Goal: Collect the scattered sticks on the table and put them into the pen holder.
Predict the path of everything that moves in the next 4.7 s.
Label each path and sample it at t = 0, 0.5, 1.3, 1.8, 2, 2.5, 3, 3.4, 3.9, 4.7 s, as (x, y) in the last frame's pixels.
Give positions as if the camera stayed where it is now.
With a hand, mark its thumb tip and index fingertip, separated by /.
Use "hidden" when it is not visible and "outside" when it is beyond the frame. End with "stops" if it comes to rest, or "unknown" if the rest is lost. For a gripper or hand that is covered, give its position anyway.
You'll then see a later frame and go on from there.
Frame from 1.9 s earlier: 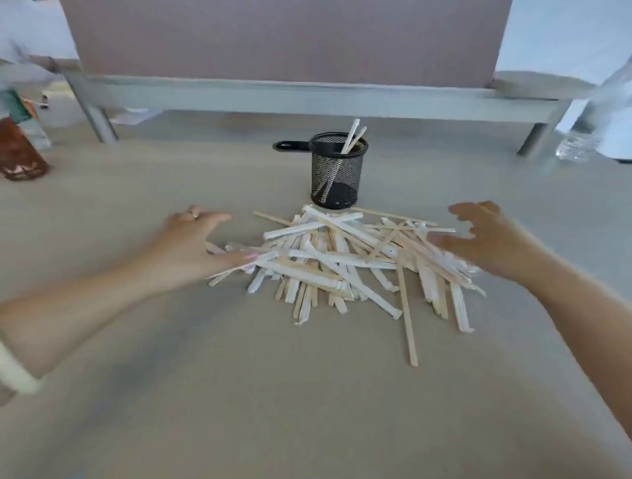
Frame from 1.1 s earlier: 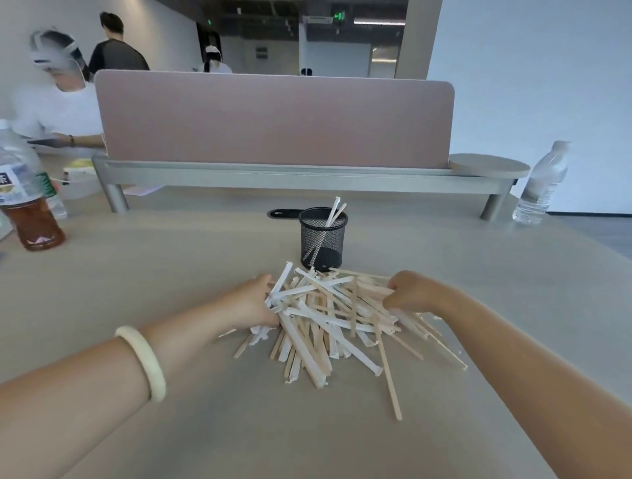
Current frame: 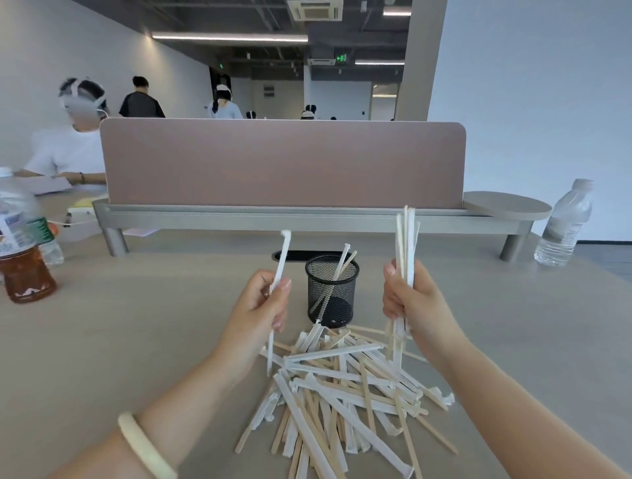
bunch of wrapped and wooden sticks: (403, 286) (391, 318) (366, 232) (343, 271) stops
small bunch of white wrapped sticks: (275, 296) (275, 321) (266, 320) (262, 306) (262, 270) (309, 248) (312, 267) (319, 265) stops
left hand: (286, 281)/(282, 295) (295, 285)/(286, 313) (273, 288)/(279, 314) (261, 272)/(271, 298) (247, 238)/(262, 262) (307, 228)/(310, 234) (322, 257)/(319, 251) (312, 242)/(300, 234) (333, 372)/(342, 343) (294, 335)/(314, 330)
right hand: (385, 266)/(391, 279) (370, 285)/(375, 314) (372, 209)/(365, 227) (353, 234)/(359, 222) (350, 246)/(348, 234) (382, 304)/(383, 285) (381, 313)/(381, 300) (374, 329)/(371, 307) (379, 374)/(369, 336) (372, 353)/(379, 343)

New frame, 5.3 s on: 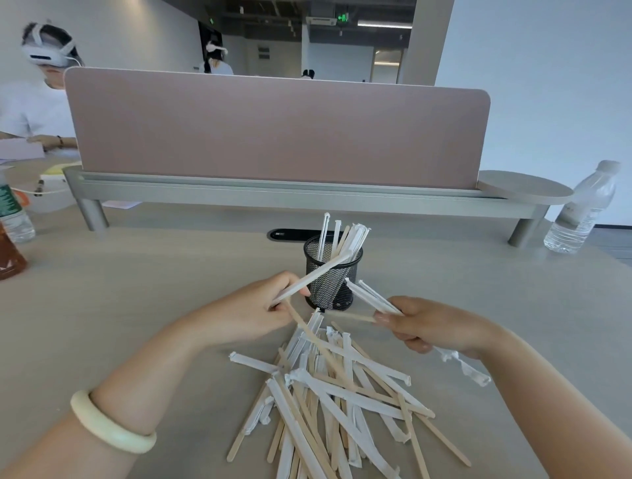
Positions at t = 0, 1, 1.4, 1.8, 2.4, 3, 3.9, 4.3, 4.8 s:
bunch of wrapped and wooden sticks: (413, 326) (400, 285) (398, 299) (391, 311) (398, 209) (354, 250) hidden hidden hidden
pair of wrapped and wooden sticks: (286, 294) (264, 264) (271, 276) (276, 302) (272, 300) (271, 296) (314, 231) (312, 245) hidden
left hand: (293, 309)/(313, 297) (283, 256)/(295, 264) (294, 265)/(284, 296) (292, 272)/(297, 300) (282, 272)/(286, 295) (280, 268)/(284, 293) (311, 205)/(325, 215) (319, 223)/(308, 206) (305, 232)/(311, 230)
right hand: (373, 315)/(382, 323) (385, 264)/(385, 281) (385, 266)/(378, 282) (375, 275)/(372, 299) (401, 180)/(391, 203) (341, 245)/(351, 227) (333, 289)/(334, 256) (330, 287)/(335, 250) (329, 285)/(333, 250)

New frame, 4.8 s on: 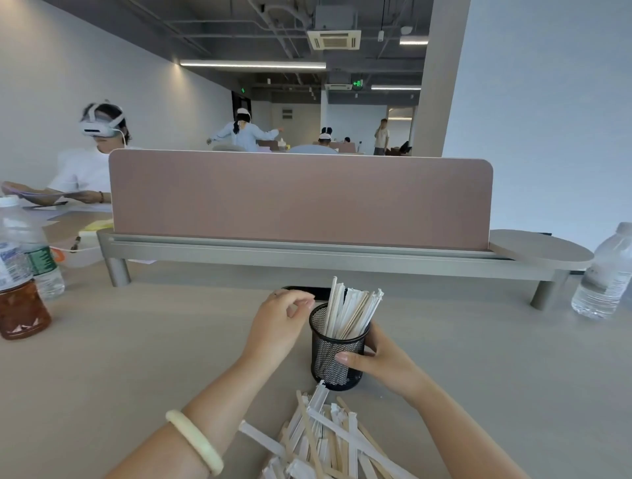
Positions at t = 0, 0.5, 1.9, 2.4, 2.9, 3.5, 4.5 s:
bunch of wrapped and wooden sticks: hidden hidden (373, 384) (397, 381) (400, 388) (400, 381) (386, 394)
bunch of mostly white wrapped sticks: hidden hidden hidden (294, 436) (297, 427) (271, 359) (273, 386)
left hand: (310, 299)/(317, 296) (293, 451)/(271, 390) (308, 457)/(263, 448) (327, 422)/(298, 417) (321, 410)/(304, 406) (285, 323)/(292, 309) (307, 349)/(287, 385)
right hand: (334, 357)/(340, 316) (364, 411)/(379, 358) (351, 359)/(345, 361) (393, 329)/(378, 343) (389, 339)/(379, 353) (393, 325)/(394, 360) (359, 347)/(359, 370)

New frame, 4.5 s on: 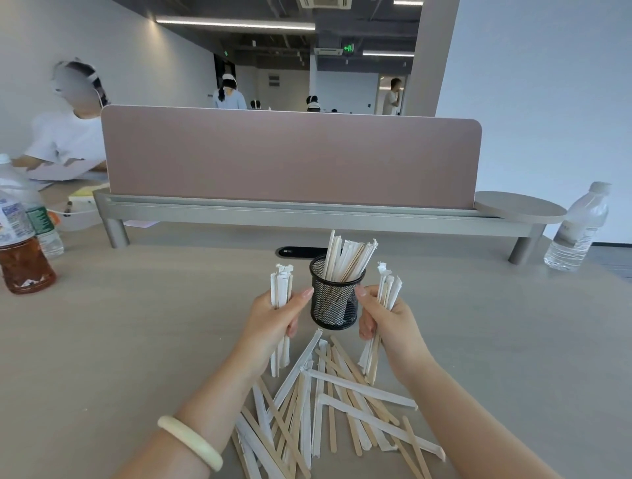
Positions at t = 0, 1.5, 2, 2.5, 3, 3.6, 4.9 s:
bunch of wrapped and wooden sticks: (380, 323) (353, 268) hidden hidden hidden hidden hidden
bunch of mostly white wrapped sticks: (280, 319) (281, 317) (303, 229) (313, 256) (322, 274) hidden hidden
bunch of mostly wooden sticks: hidden hidden hidden hidden hidden (363, 403) (374, 374)
thick bunch of white wrapped sticks: hidden hidden hidden hidden hidden (289, 411) (289, 385)
left hand: (310, 289)/(293, 318) (296, 280)/(292, 318) (295, 188)/(317, 216) (334, 244)/(319, 224) (324, 237)/(325, 230) (294, 291)/(276, 281) (298, 382)/(300, 354)
right hand: (356, 286)/(357, 305) (354, 247)/(363, 241) (328, 302)/(341, 263) (326, 303)/(339, 266) (327, 303)/(340, 265) (339, 312)/(356, 274) (358, 359)/(360, 344)

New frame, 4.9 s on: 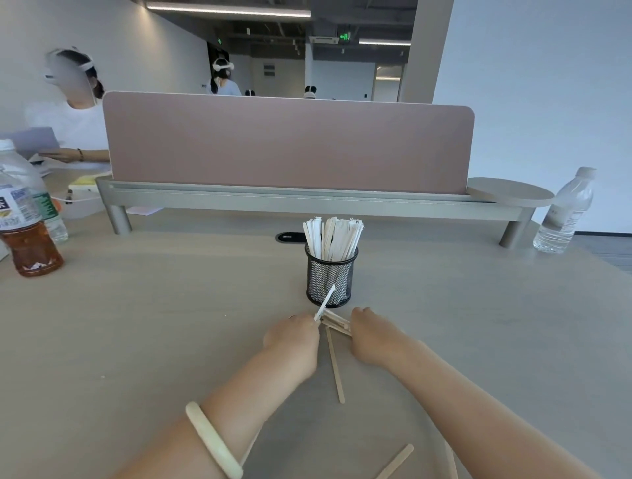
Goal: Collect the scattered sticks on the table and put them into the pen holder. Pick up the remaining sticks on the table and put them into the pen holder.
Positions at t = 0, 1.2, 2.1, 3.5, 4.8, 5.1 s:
bunch of mostly wooden sticks: (370, 346) (372, 309) (382, 219) (347, 253) (347, 253) hidden
thick bunch of white wrapped sticks: (291, 356) (287, 301) (288, 310) (287, 216) (319, 250) hidden
left hand: (300, 352)/(301, 327) (314, 272)/(311, 287) (303, 268)/(295, 302) (274, 173)/(286, 202) (323, 227)/(319, 205) (348, 284)/(340, 252)
right hand: (355, 332)/(357, 319) (348, 262)/(369, 296) (396, 189)/(384, 209) (323, 292)/(331, 252) (323, 292)/(333, 254) (347, 288)/(368, 250)

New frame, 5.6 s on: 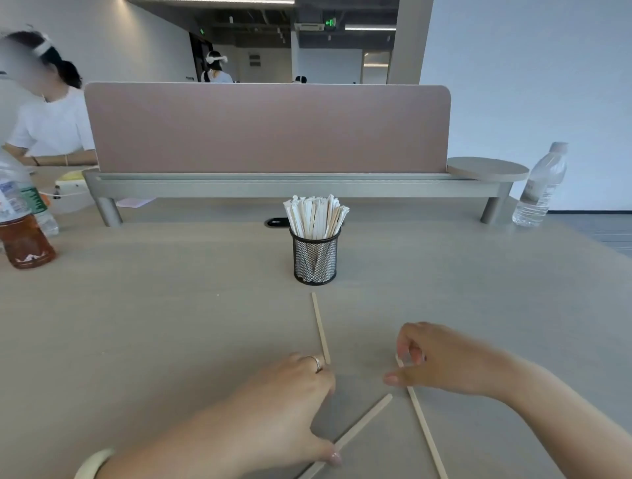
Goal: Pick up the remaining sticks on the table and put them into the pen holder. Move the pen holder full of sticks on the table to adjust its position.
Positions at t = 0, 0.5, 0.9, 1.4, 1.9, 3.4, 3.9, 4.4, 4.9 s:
wooden stir stick: (423, 420) (433, 419) (420, 376) (402, 351) (352, 317) (342, 192) (338, 220) hidden hidden
wooden stir stick: (348, 437) (343, 418) (338, 400) (306, 388) (265, 321) hidden hidden hidden hidden
wooden stir stick: (321, 329) (321, 329) (321, 329) (321, 329) (321, 330) (330, 213) (333, 223) hidden hidden
left hand: (350, 448)/(342, 381) (325, 405)/(328, 383) (309, 388)/(320, 383) (288, 389)/(298, 370) (259, 322)/(277, 316) (297, 219)/(298, 197) (298, 222)/(298, 197) (304, 218)/(297, 190) (316, 268)/(308, 221)
right hand: (382, 377)/(398, 355) (412, 382)/(398, 364) (413, 370)/(398, 359) (376, 331)/(366, 331) (313, 318)/(323, 304) (338, 173)/(322, 178) (331, 217)/(356, 175) (327, 211)/(328, 192) (317, 273)/(320, 239)

